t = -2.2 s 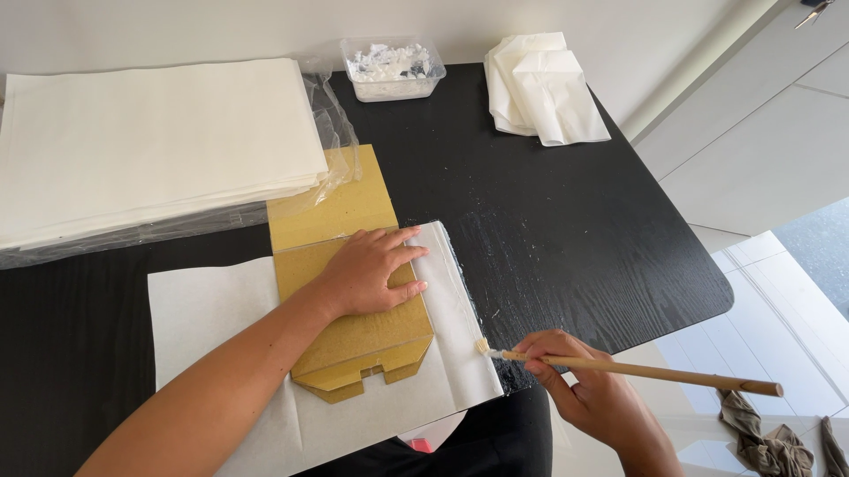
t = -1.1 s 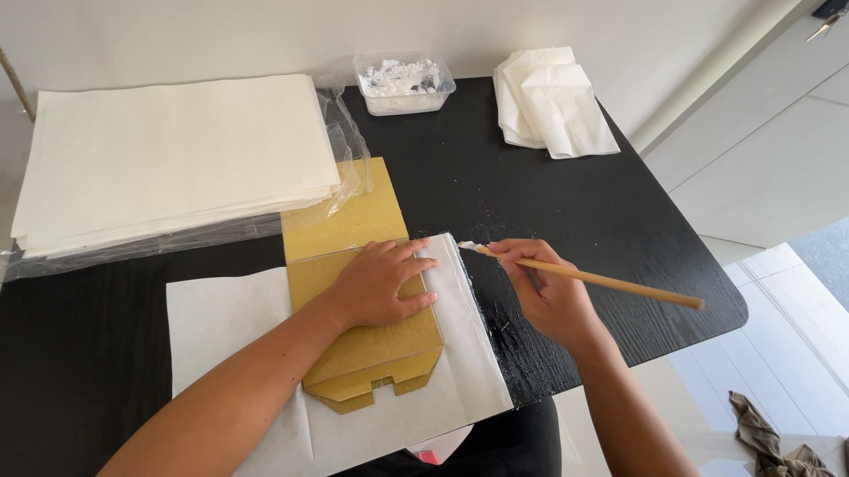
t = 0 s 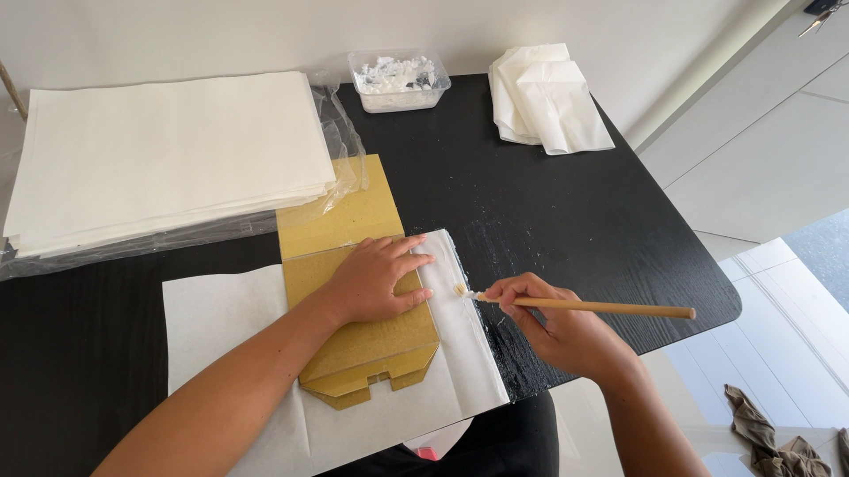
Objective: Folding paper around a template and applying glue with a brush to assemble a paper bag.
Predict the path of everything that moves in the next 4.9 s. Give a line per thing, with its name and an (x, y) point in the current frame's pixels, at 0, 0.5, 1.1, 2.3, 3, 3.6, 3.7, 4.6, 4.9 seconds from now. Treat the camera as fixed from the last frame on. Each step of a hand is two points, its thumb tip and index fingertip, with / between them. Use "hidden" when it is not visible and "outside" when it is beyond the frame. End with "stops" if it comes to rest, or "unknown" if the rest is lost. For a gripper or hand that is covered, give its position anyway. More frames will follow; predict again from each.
wooden-handled glue brush: (573, 305) (604, 345) (643, 376) (631, 386) (583, 279) (552, 270) (563, 282) (605, 370) (658, 373)
right hand: (507, 309)/(505, 309) (537, 358)/(539, 365) (571, 401)/(563, 403) (561, 410)/(554, 414) (511, 272)/(510, 267) (493, 270)/(493, 266) (500, 284)/(500, 280) (556, 408)/(548, 422) (564, 371)/(561, 368)

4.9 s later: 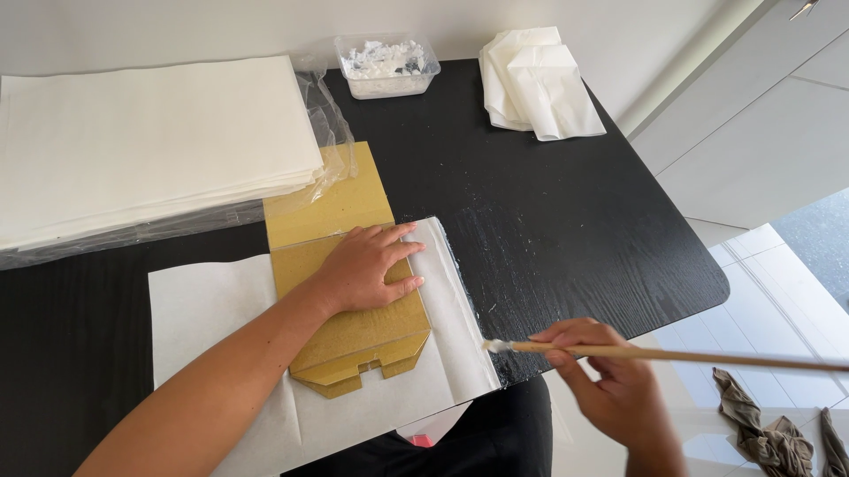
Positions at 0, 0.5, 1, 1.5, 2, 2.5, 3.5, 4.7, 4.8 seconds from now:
wooden-handled glue brush: (647, 354) (625, 380) (639, 371) (610, 361) (628, 397) (621, 311) (536, 230) (497, 166) (496, 169)
right hand: (555, 355)/(552, 352) (531, 376)/(531, 373) (553, 392)/(540, 393) (528, 342)/(513, 335) (547, 385)/(527, 384) (559, 361)/(538, 350) (496, 281)/(493, 268) (458, 198)/(460, 189) (456, 194)/(458, 186)

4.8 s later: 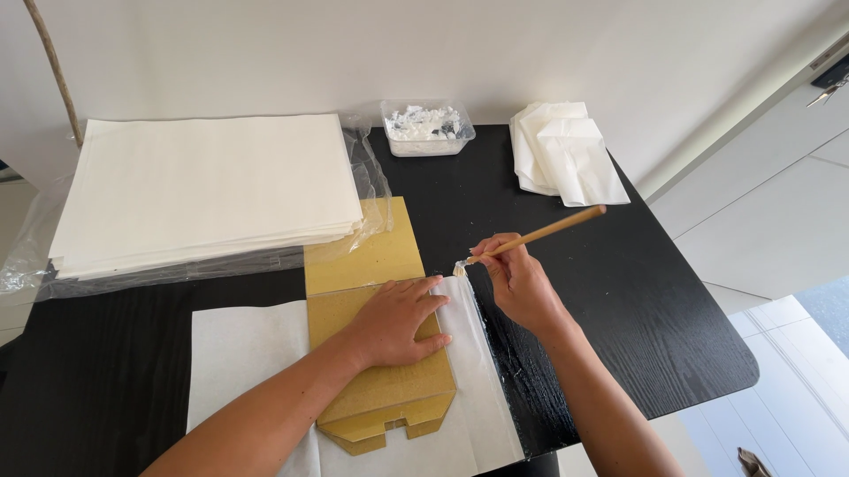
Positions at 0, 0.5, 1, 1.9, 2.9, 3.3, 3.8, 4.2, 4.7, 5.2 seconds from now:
wooden-handled glue brush: (528, 237) (544, 266) (560, 285) (567, 377) (565, 292) (546, 265) (527, 243) (540, 259) (557, 276) (565, 310)
right hand: (488, 256)/(491, 250) (497, 282)/(498, 276) (513, 315)/(514, 307) (549, 427)/(540, 434) (519, 332)/(517, 322) (501, 297)/(502, 289) (487, 264)/(489, 260) (493, 271)/(495, 268) (510, 305)/(512, 299) (527, 356)/(524, 348)

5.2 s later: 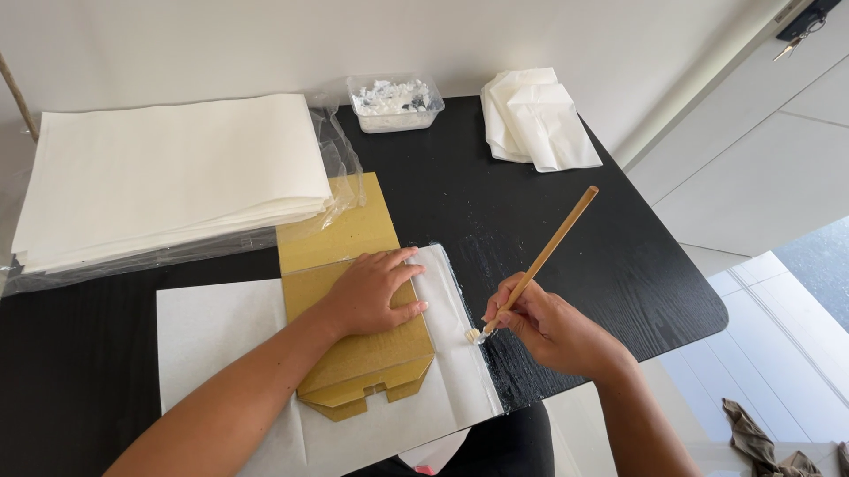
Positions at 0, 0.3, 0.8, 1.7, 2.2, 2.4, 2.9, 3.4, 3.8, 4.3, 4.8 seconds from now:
wooden-handled glue brush: (535, 268) (534, 291) (529, 321) (618, 415) (621, 397) (646, 391) (612, 403) (589, 396) (588, 313) (548, 292) (533, 252)
right hand: (500, 316)/(497, 308) (508, 349)/(503, 338) (518, 375)/(516, 377) (532, 408)/(526, 404) (549, 421)/(546, 425) (543, 380)/(546, 380) (525, 388)/(521, 387) (534, 424)/(530, 434) (532, 361)/(524, 360) (489, 326)/(491, 322) (477, 283)/(481, 280)

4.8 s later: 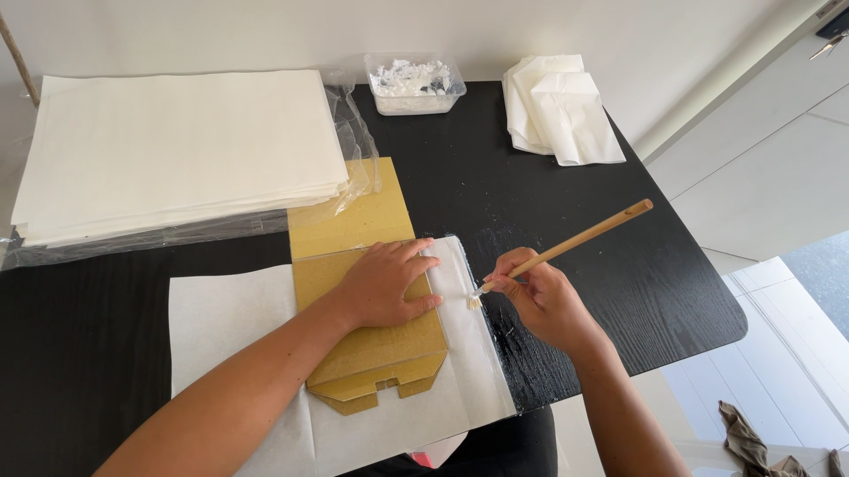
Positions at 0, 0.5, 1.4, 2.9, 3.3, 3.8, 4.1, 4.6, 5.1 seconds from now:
wooden-handled glue brush: (557, 250) (533, 211) (530, 217) (553, 303) (562, 329) (575, 308) (550, 290) (552, 251) (542, 214)
right hand: (496, 279)/(500, 276) (479, 241)/(484, 239) (475, 220)/(479, 221) (516, 350)/(516, 350) (527, 384)/(526, 387) (541, 360)/(543, 367) (516, 342)/(515, 335) (505, 298)/(508, 292) (493, 255)/(497, 251)

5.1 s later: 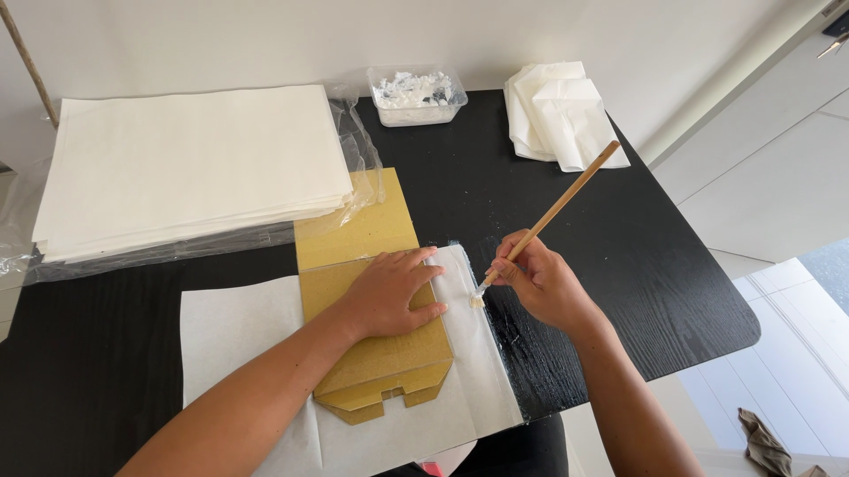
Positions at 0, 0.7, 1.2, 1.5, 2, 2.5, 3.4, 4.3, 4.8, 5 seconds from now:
wooden-handled glue brush: (544, 221) (525, 192) (534, 209) (530, 226) (554, 248) (561, 287) (607, 359) (557, 110) (455, 79) (459, 90)
left hand: (445, 307)/(444, 273) (443, 308)/(442, 273) (443, 308)/(442, 273) (443, 308)/(441, 274) (444, 304)/(443, 272) (443, 305)/(442, 272) (442, 296)/(434, 257) (444, 300)/(432, 251) stops
right hand: (495, 263)/(500, 259) (474, 220)/(482, 219) (479, 220)/(483, 219) (481, 248)/(485, 247) (501, 290)/(505, 288) (517, 343)/(519, 339) (565, 408)/(566, 396) (522, 103)/(531, 108) (420, 75)/(429, 83) (437, 71)/(466, 80)

